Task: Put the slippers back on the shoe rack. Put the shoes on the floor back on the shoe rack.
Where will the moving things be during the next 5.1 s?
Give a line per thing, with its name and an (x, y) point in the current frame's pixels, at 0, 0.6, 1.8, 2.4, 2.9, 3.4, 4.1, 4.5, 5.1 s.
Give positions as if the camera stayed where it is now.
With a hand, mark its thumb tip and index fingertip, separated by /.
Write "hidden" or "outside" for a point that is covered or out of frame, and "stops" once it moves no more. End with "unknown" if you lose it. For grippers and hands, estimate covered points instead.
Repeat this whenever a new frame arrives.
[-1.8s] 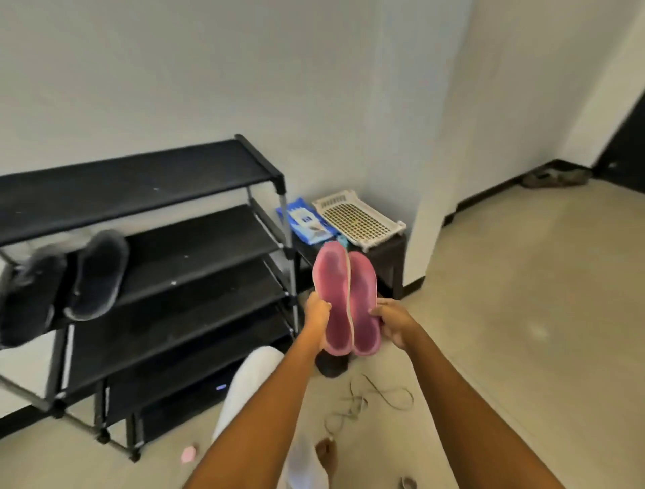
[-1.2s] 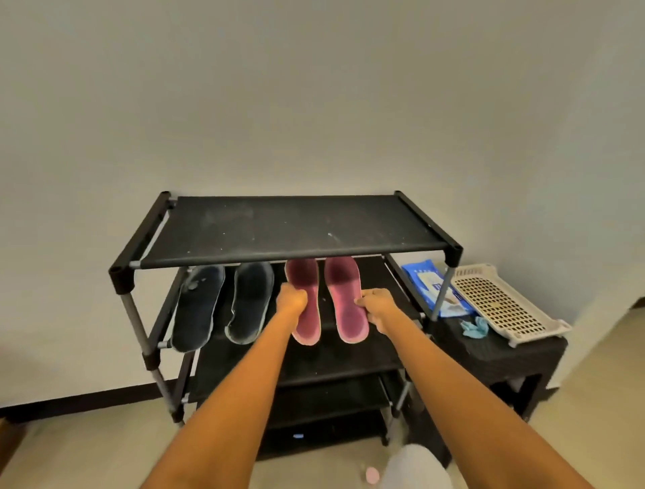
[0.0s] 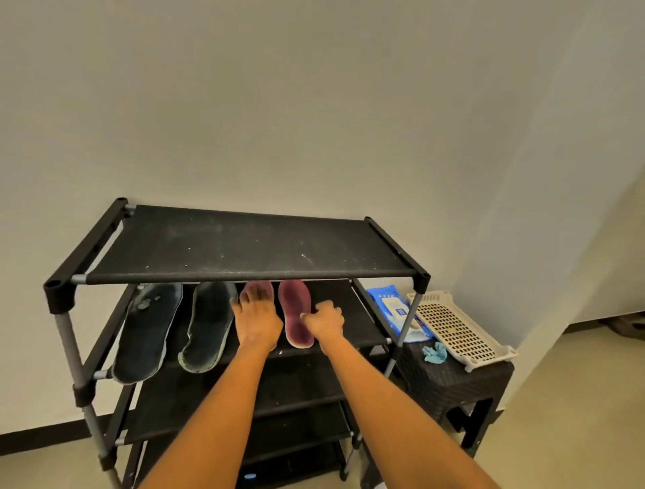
pink insole: (258, 300) (257, 316) stops
left hand: (269, 313)/(260, 288) (256, 374)/(250, 369) outside outside outside outside outside outside outside
right hand: (300, 315)/(318, 308) (290, 376)/(295, 362) outside outside outside outside outside outside outside

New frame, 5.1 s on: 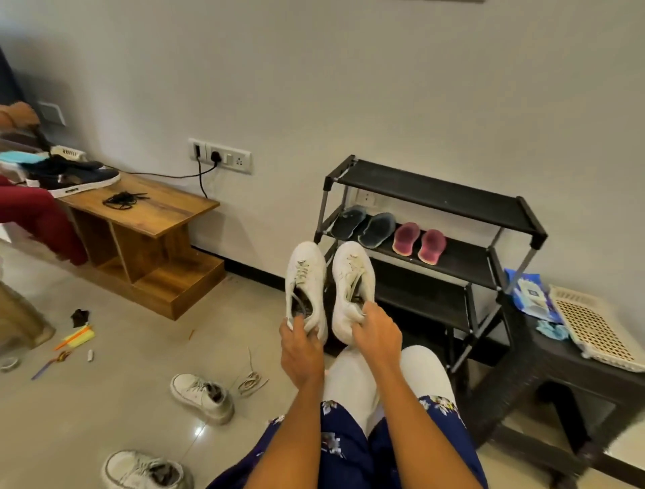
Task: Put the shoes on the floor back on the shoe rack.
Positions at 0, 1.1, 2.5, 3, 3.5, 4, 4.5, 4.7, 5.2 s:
large white sneaker: (305, 288) (369, 159) (363, 161) (358, 165) stops
large white sneaker: (353, 288) (404, 165) (391, 171) stops
cream sneaker with pink heel: (202, 397) (202, 397) (202, 397) (202, 397) (202, 397) (202, 397) (200, 390) (200, 390) (183, 416)
left hand: (316, 336)/(306, 325) (368, 159)/(362, 153) (359, 156)/(355, 144) (305, 214)/(302, 213) (254, 289)/(254, 293) (212, 378)/(207, 383) (193, 439)/(185, 443) (189, 453)/(167, 467) (181, 464)/(173, 477)
right hand: (359, 320)/(361, 312) (416, 167)/(418, 157) (393, 163)/(400, 150) (319, 214)/(316, 218) (264, 284)/(263, 289) (227, 372)/(223, 372) (226, 407)/(218, 397) (223, 408)/(218, 402) (207, 427)/(203, 420)

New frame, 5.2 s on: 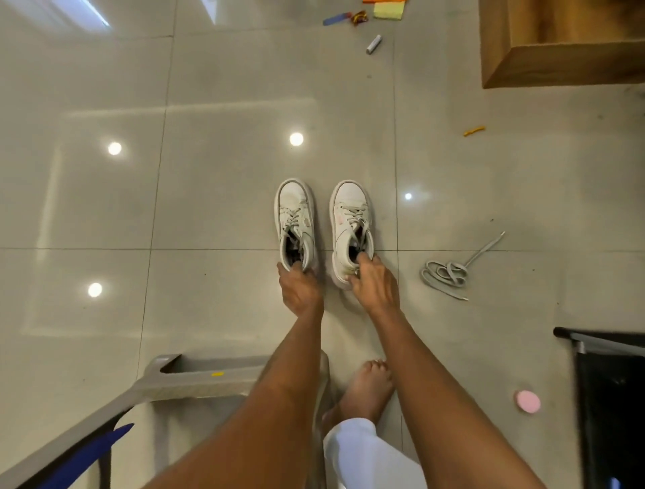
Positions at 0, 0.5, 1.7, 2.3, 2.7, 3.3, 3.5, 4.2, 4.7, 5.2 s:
cream sneaker with pink heel: (295, 226) (415, 204) outside hidden hidden hidden hidden hidden hidden hidden
cream sneaker with pink heel: (351, 230) (508, 220) outside hidden hidden hidden hidden hidden hidden hidden
left hand: (306, 267)/(296, 265) (413, 267)/(408, 255) outside unknown
right hand: (351, 273)/(358, 259) (521, 279)/(525, 258) unknown

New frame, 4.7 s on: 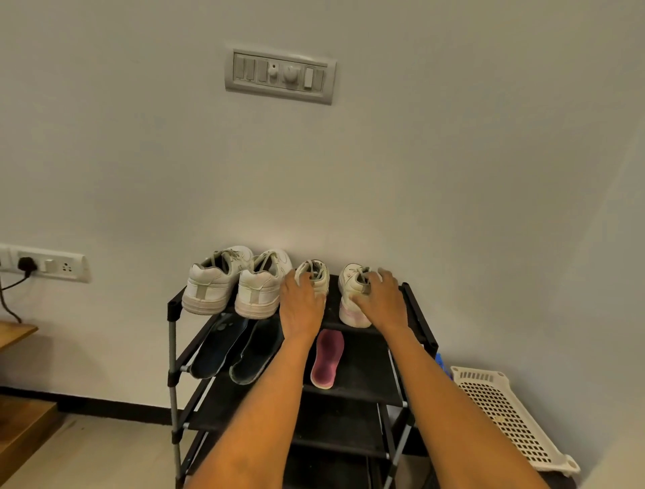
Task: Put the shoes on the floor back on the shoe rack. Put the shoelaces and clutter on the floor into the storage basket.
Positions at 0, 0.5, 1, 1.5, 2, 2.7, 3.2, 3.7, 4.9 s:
off-white shoelace: outside outside outside outside outside outside (224, 444) (300, 430) (298, 415)
left hand: (318, 294)/(306, 273) (241, 387)/(239, 376) outside outside outside outside (191, 423)/(175, 462) (313, 357)/(301, 387) (305, 322)/(321, 329)
right hand: (354, 296)/(365, 277) (268, 389)/(266, 387) outside outside outside outside/(94, 484) (241, 455)/(232, 453) (304, 379)/(294, 377) (318, 342)/(306, 336)

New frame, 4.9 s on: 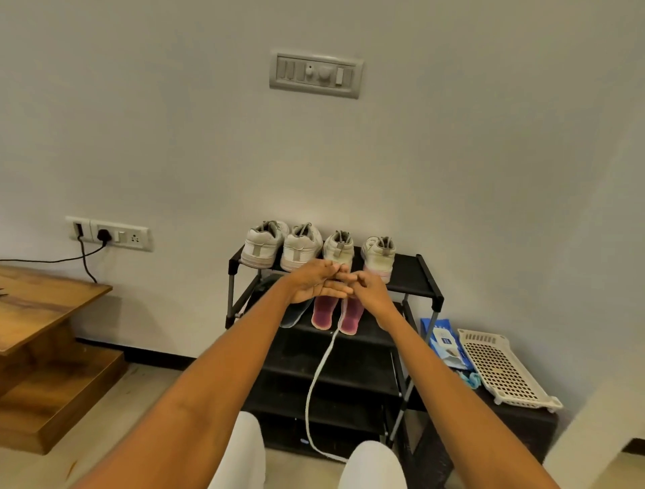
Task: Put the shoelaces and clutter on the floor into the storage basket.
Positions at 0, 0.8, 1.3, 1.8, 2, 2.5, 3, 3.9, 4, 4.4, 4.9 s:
off-white shoelace: (336, 333) (355, 317) (326, 286) (330, 290) (330, 290) (325, 285) (333, 285) (334, 285) (337, 280) (332, 290) (346, 287)
left hand: (342, 265)/(353, 272) (339, 263)/(341, 281) (325, 258)/(336, 265) (332, 282)/(341, 280) (335, 289)/(345, 281) (326, 265)/(334, 267) (333, 273)/(349, 277) (337, 271)/(354, 274) (334, 265)/(351, 265) (329, 275)/(337, 276) (347, 284)/(360, 290)
right hand: (350, 282)/(341, 278) (341, 267)/(329, 264) (331, 290)/(328, 299) (334, 284)/(339, 289) (335, 278)/(337, 283) (336, 287)/(338, 299) (337, 251)/(348, 259) (348, 267)/(350, 277) (351, 279)/(344, 285) (334, 307)/(342, 316) (352, 266)/(356, 280)

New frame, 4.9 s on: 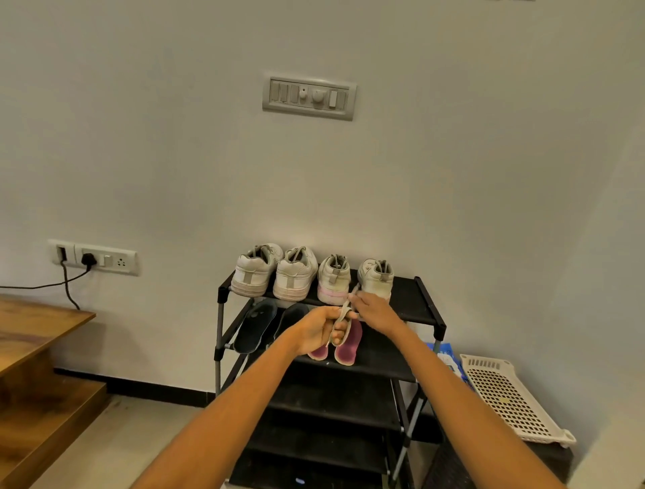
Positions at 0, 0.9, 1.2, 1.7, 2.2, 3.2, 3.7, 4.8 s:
off-white shoelace: (343, 318) (340, 325) (344, 323) (378, 334) (475, 388) (507, 413) (499, 408) hidden
left hand: (344, 315)/(358, 322) (332, 306)/(333, 317) (336, 303)/(336, 318) (367, 310)/(384, 326) (456, 358)/(475, 377) (489, 385)/(493, 398) (485, 380)/(500, 397) outside
right hand: (349, 294)/(353, 310) (340, 317)/(332, 306) (344, 317)/(341, 307) (387, 323)/(385, 317) (484, 383)/(480, 377) (515, 405)/(511, 409) (501, 405)/(492, 403) outside

